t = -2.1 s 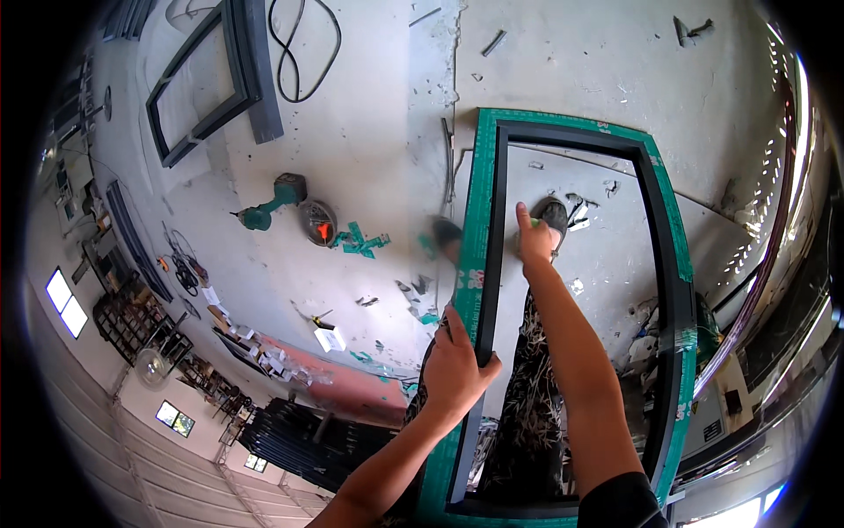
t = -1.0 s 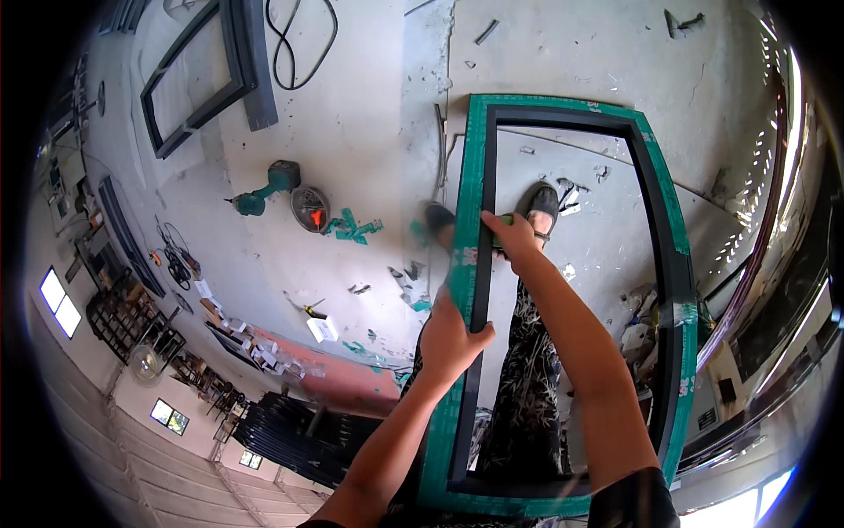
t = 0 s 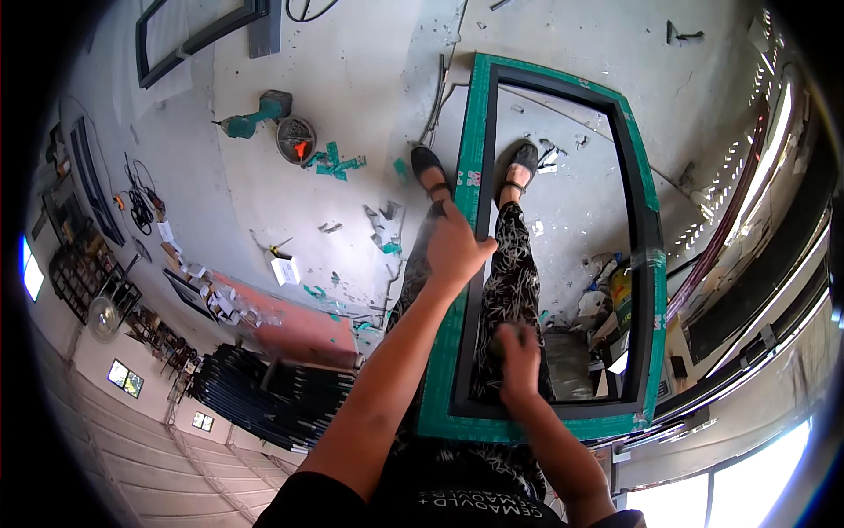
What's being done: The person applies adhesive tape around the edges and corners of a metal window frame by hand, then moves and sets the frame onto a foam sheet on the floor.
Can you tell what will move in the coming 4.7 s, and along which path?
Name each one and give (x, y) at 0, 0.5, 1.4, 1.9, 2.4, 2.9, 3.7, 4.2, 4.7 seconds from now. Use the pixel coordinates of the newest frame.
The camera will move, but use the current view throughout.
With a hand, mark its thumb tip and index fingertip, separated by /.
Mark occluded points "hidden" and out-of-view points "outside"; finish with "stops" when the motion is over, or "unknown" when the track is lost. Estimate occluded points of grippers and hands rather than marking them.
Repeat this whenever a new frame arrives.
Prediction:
green roll of clear tape: (504, 342) (483, 360) (488, 407) (460, 383) (554, 316) (521, 331) (484, 335) (473, 344) (496, 340)
left hand: (488, 239)/(444, 206) (490, 239)/(446, 207) (485, 264)/(440, 218) (488, 261)/(445, 218) (484, 264)/(455, 222) (505, 346)/(510, 316) (440, 312)/(440, 309) (450, 327)/(448, 321) (430, 304)/(429, 304)
right hand: (502, 329)/(503, 326) (458, 370)/(465, 350) (483, 418)/(491, 388) (469, 402)/(472, 379) (557, 327)/(563, 300) (558, 328)/(528, 295) (509, 331)/(474, 310) (496, 335)/(468, 319) (518, 317)/(488, 321)

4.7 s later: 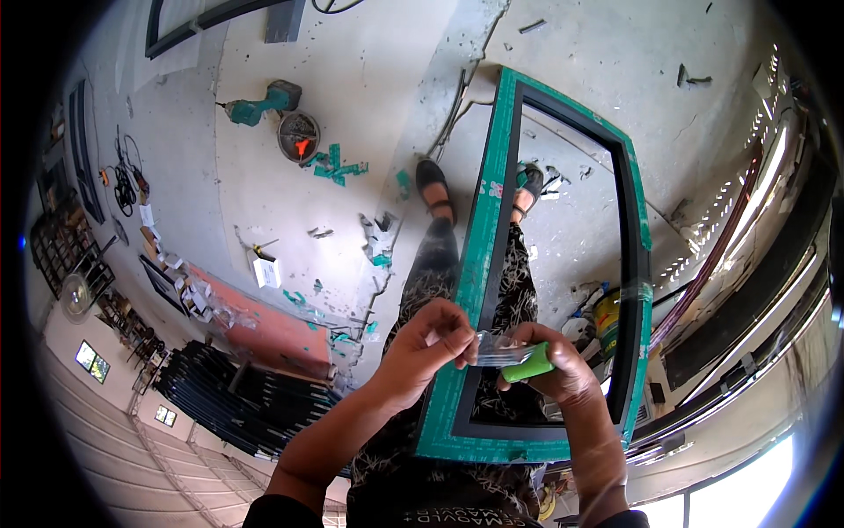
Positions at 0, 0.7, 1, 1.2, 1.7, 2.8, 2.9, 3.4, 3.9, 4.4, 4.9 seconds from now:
green roll of clear tape: (526, 363) (493, 316) (501, 280) (510, 254) (507, 240) (494, 224) (495, 223) (499, 218) (440, 206) (446, 212) (453, 218)
left hand: (463, 325)/(460, 325) (456, 284)/(463, 289) (439, 250)/(443, 253) (435, 228)/(443, 233) (501, 234)/(496, 227) (493, 284)/(499, 259) (491, 283)/(499, 265) (501, 229)/(485, 215) (468, 212)/(441, 210) (466, 245)/(465, 239) (470, 251)/(480, 257)
right hand: (551, 341)/(515, 344) (487, 287)/(470, 299) (508, 261)/(486, 262) (508, 241)/(489, 243) (499, 235)/(492, 230) (493, 241)/(507, 211) (489, 242)/(510, 206) (492, 247)/(516, 201) (492, 251)/(529, 213) (511, 266)/(522, 240) (486, 273)/(492, 251)

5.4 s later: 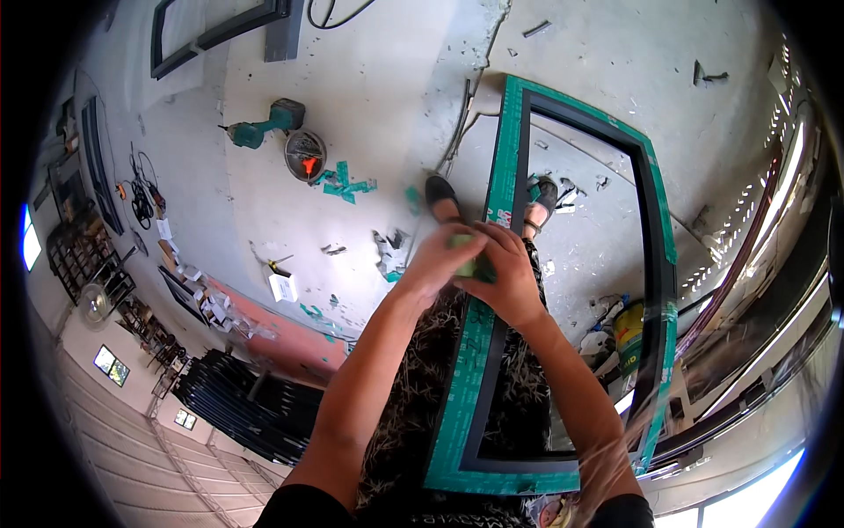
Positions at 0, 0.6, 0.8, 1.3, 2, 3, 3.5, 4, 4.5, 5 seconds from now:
bundle of dark metal window frames with green film: (578, 285) (583, 285) (583, 285) (579, 290) (588, 282) (590, 288) (616, 328) (519, 436) (247, 473) (196, 203)
green roll of clear tape: (464, 253) (538, 263) (556, 266) (546, 240) hidden (542, 398) (638, 435) (763, 460) (662, 440) (552, 277)
left hand: (483, 234)/(477, 234) (486, 282)/(486, 280) (473, 264)/(464, 256) (528, 257)/(524, 250) (482, 215)/(482, 230) (487, 266)/(478, 270) (441, 433)/(451, 406) outside/(454, 497) (247, 486)/(306, 449) (105, 308)/(130, 302)
right hand: (469, 281)/(475, 231) (504, 293)/(509, 278) (552, 267)/(549, 258) (516, 252)/(559, 210) (409, 520)/(397, 501) (530, 402)/(550, 384) (685, 383)/(678, 380) (762, 469)/(744, 455) (606, 475)/(609, 421) (517, 314)/(516, 224)

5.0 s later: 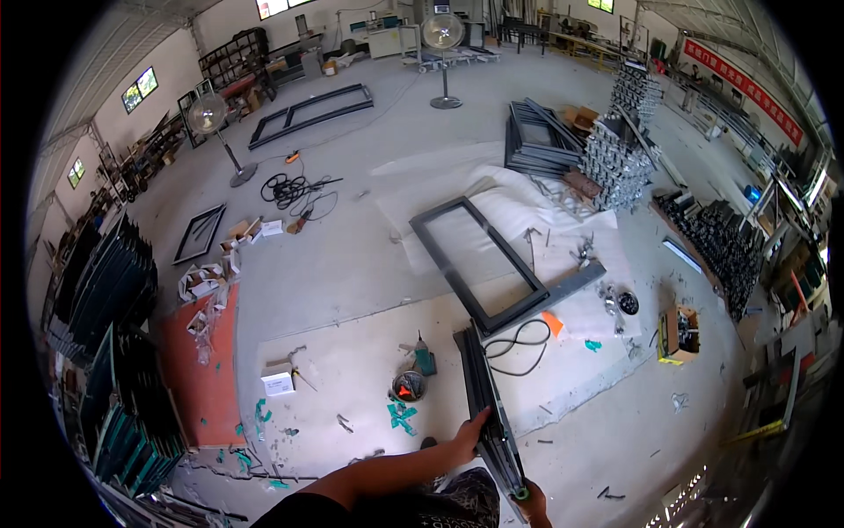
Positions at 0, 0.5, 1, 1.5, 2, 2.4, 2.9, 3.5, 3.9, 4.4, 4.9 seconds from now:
bundle of dark metal window frames with green film: (491, 416) (476, 393) (471, 356) (450, 273) (440, 241) (440, 237) (442, 228) (440, 238) (461, 234) (463, 261) (453, 270)
green roll of clear tape: (522, 494) (510, 449) (521, 382) (482, 271) (459, 222) (456, 219) (445, 202) (450, 212) (484, 203) (447, 266) (430, 286)
left hand: (485, 408)/(494, 421) (463, 344)/(471, 349) (444, 274)/(459, 279) (418, 212)/(426, 223) (415, 189)/(418, 201) (419, 185)/(420, 199) (413, 172)/(417, 184) (420, 178)/(421, 194) (448, 176)/(447, 192) (469, 199)/(465, 208) (471, 210)/(465, 217)
right hand: (506, 499)/(522, 480) (509, 439)/(509, 442) (508, 381)/(509, 388) (470, 269)/(476, 278) (450, 219)/(457, 229) (448, 214)/(455, 226) (440, 197)/(445, 207) (446, 206)/(449, 218) (479, 202)/(484, 207) (444, 267)/(455, 267) (427, 287)/(436, 287)

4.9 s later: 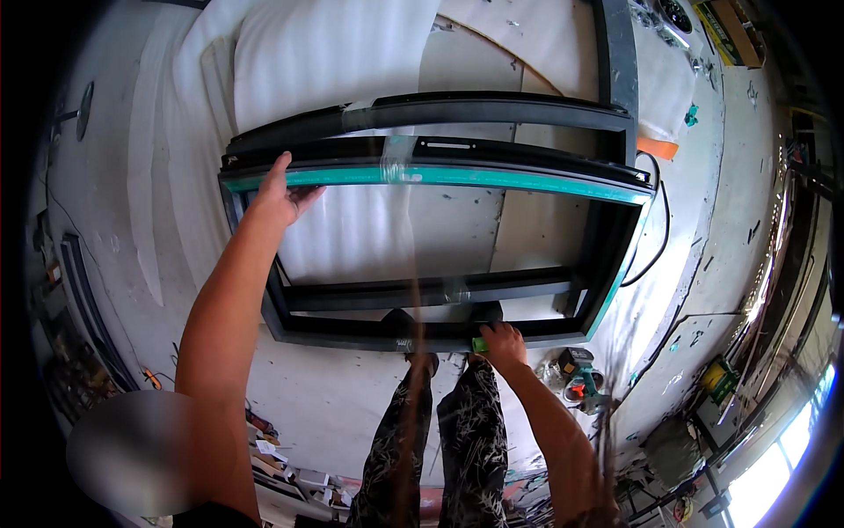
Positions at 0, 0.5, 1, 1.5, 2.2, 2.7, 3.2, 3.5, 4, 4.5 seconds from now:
bundle of dark metal window frames with green film: (429, 244) (430, 232) (442, 191) stops
green roll of clear tape: (480, 345) (496, 338) (496, 339) outside outside outside outside (292, 520) (249, 471) (211, 340)
left hand: (290, 151)/(305, 173) (284, 139)/(302, 154) (328, 280)/(337, 278) outside outside outside outside outside (239, 497)/(230, 483) (214, 478)/(208, 463)
right hand: (481, 353)/(485, 332) (491, 349)/(503, 335) (498, 345)/(502, 331) outside/(500, 524) outside outside outside (289, 524)/(294, 522) (246, 478)/(253, 470) (214, 343)/(212, 337)

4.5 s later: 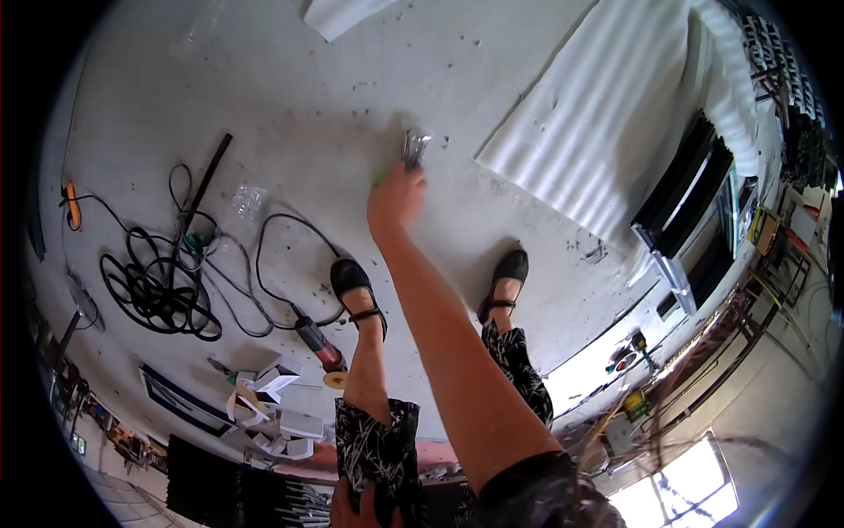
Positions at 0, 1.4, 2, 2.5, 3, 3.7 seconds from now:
green roll of clear tape: (380, 177) outside (648, 522) (704, 487) (709, 467) (694, 442)
clear packet of metal hardware: (414, 149) outside (673, 514) (727, 478) (726, 461) (709, 440)
left hand: (389, 509)/(362, 481) outside unknown
right hand: (384, 187)/(395, 174) outside/(660, 520) (657, 526)/(661, 503) (709, 492)/(711, 472) (714, 472)/(717, 453) (697, 448)/(698, 432)

